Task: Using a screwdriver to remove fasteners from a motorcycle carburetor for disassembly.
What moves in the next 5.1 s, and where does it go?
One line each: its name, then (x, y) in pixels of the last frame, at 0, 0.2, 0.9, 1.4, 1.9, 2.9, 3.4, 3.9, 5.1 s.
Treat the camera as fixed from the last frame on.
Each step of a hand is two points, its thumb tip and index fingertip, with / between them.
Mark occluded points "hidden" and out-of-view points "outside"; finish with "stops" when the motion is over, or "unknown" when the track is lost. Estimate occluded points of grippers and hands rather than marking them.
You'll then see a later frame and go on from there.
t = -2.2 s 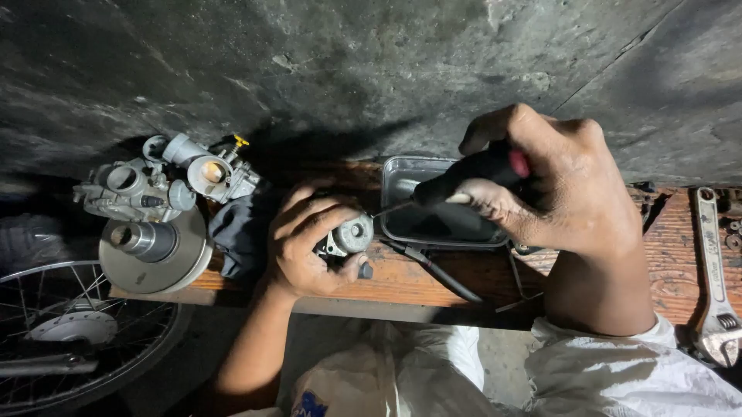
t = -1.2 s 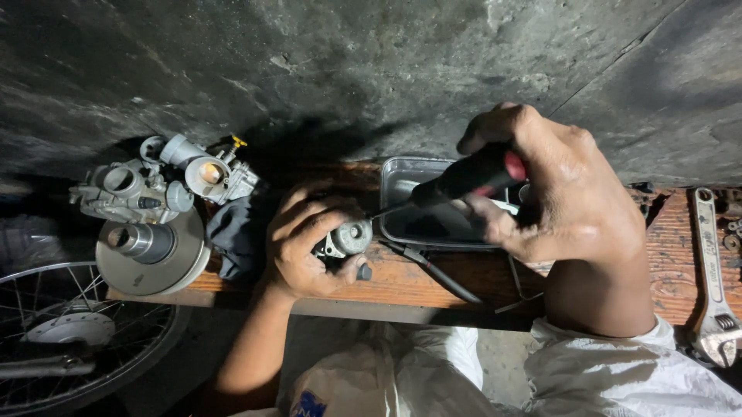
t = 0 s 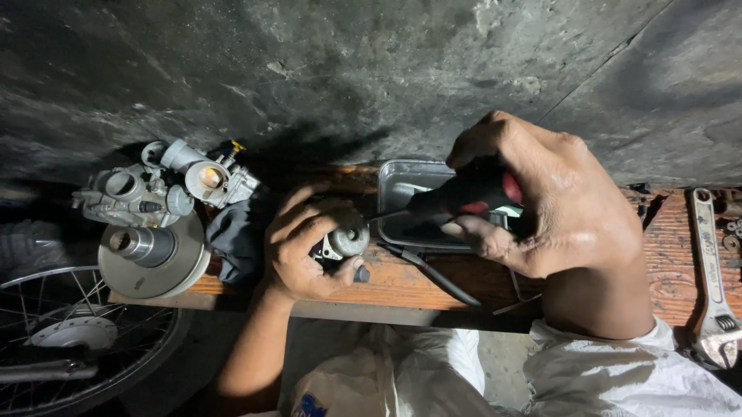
right hand: (472, 220)/(469, 167) (449, 219)/(465, 151) (477, 226)/(465, 163) (458, 200)/(467, 160) (485, 241)/(454, 171) (483, 237)/(460, 167) (449, 218)/(457, 152) (475, 219)/(458, 150) (453, 227)/(450, 156)

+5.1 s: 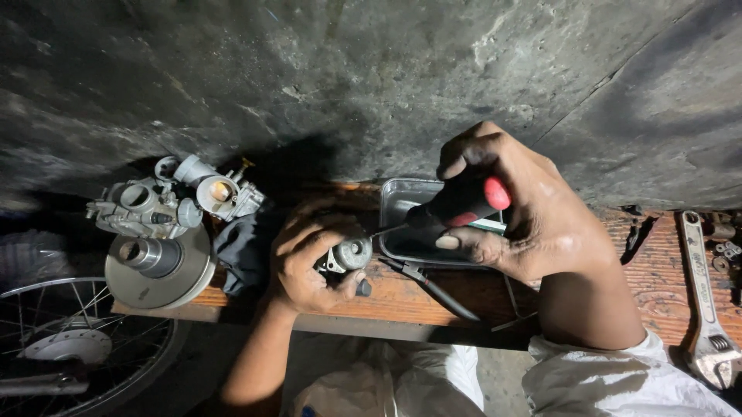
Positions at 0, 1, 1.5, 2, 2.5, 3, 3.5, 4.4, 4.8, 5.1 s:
black and red screwdriver: (446, 208) (450, 210) (450, 213) (451, 200) (451, 211) (452, 198) (451, 212) (451, 209) (451, 224) (451, 215)
right hand: (457, 240)/(454, 174) (447, 242)/(457, 167) (466, 242)/(457, 190) (446, 229)/(464, 168) (483, 246)/(462, 190) (447, 221)/(463, 151) (471, 239)/(465, 185) (463, 234)/(465, 181) (487, 255)/(460, 201) (468, 244)/(461, 187)

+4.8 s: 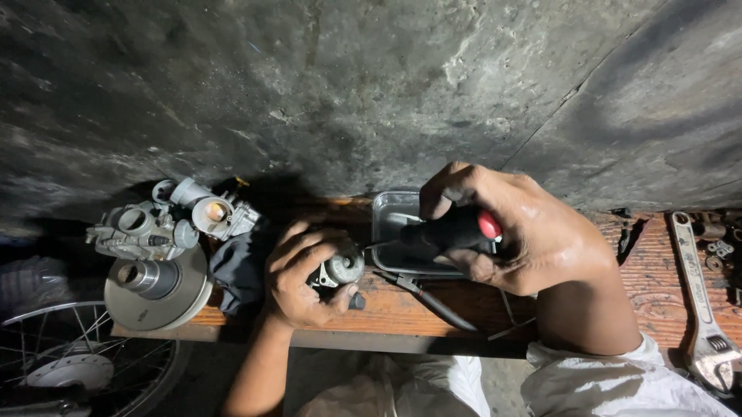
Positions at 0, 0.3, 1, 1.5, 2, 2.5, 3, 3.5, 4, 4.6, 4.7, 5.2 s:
black and red screwdriver: (436, 233) (435, 225) (434, 221) (433, 217) (433, 215) (432, 213) (435, 219) (436, 214) stops
right hand: (473, 262)/(442, 212) (454, 252)/(442, 197) (457, 247)/(448, 191) (480, 248)/(442, 186) (441, 242)/(450, 190) (433, 241)/(450, 183) (477, 251)/(452, 200) (445, 229)/(451, 197) (455, 235)/(446, 184) (441, 220)/(447, 185) (448, 224)/(447, 183) (451, 233)/(449, 188)

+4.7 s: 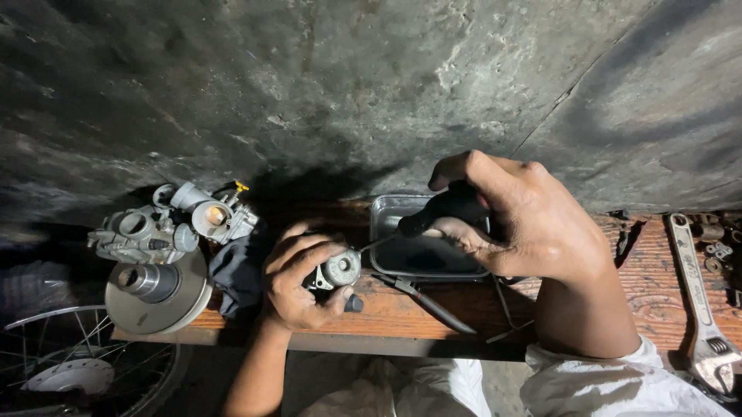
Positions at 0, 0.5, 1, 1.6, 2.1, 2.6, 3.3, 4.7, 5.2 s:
right hand: (445, 227)/(445, 186) (448, 236)/(446, 191) (431, 246)/(448, 196) (433, 237)/(454, 195) (457, 249)/(439, 203) (429, 236)/(445, 182) (445, 242)/(436, 185) (422, 257)/(436, 189) (419, 251)/(438, 190)

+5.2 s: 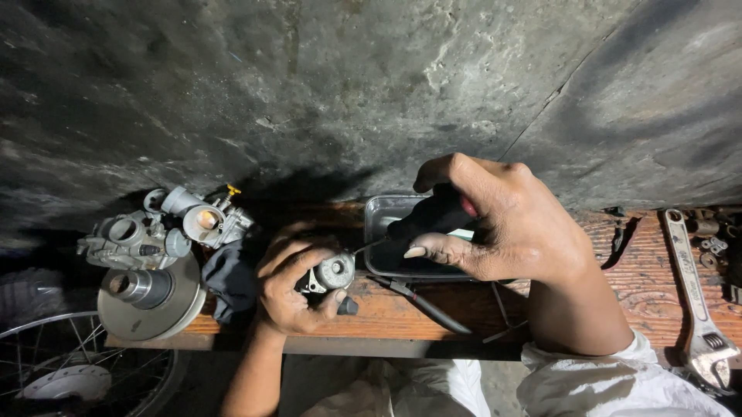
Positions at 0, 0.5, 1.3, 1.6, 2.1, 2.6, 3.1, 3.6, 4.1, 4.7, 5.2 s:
right hand: (412, 251)/(430, 191) (414, 249)/(432, 193) (416, 239)/(432, 195) (419, 237)/(432, 194) (420, 233)/(431, 193) (421, 233)/(432, 193) stops

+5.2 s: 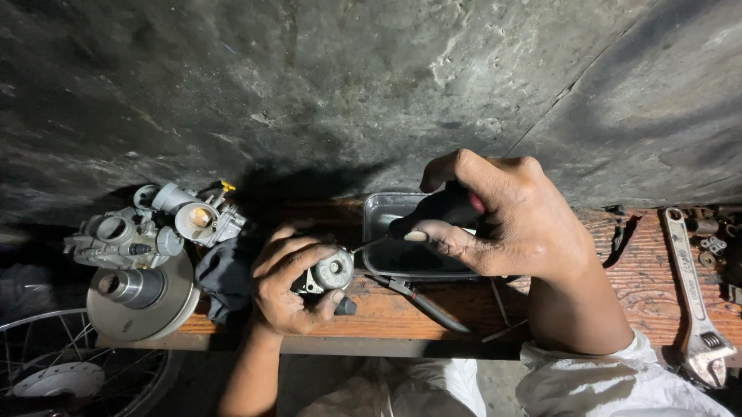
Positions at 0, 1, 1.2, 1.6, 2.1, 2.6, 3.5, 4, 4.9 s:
right hand: (423, 227)/(433, 189) (414, 251)/(430, 187) (415, 245)/(435, 188) (435, 242)/(433, 189) (416, 256)/(427, 184) (438, 245)/(430, 191) (421, 243)/(430, 185) (415, 243)/(430, 187) (421, 238)/(429, 185)

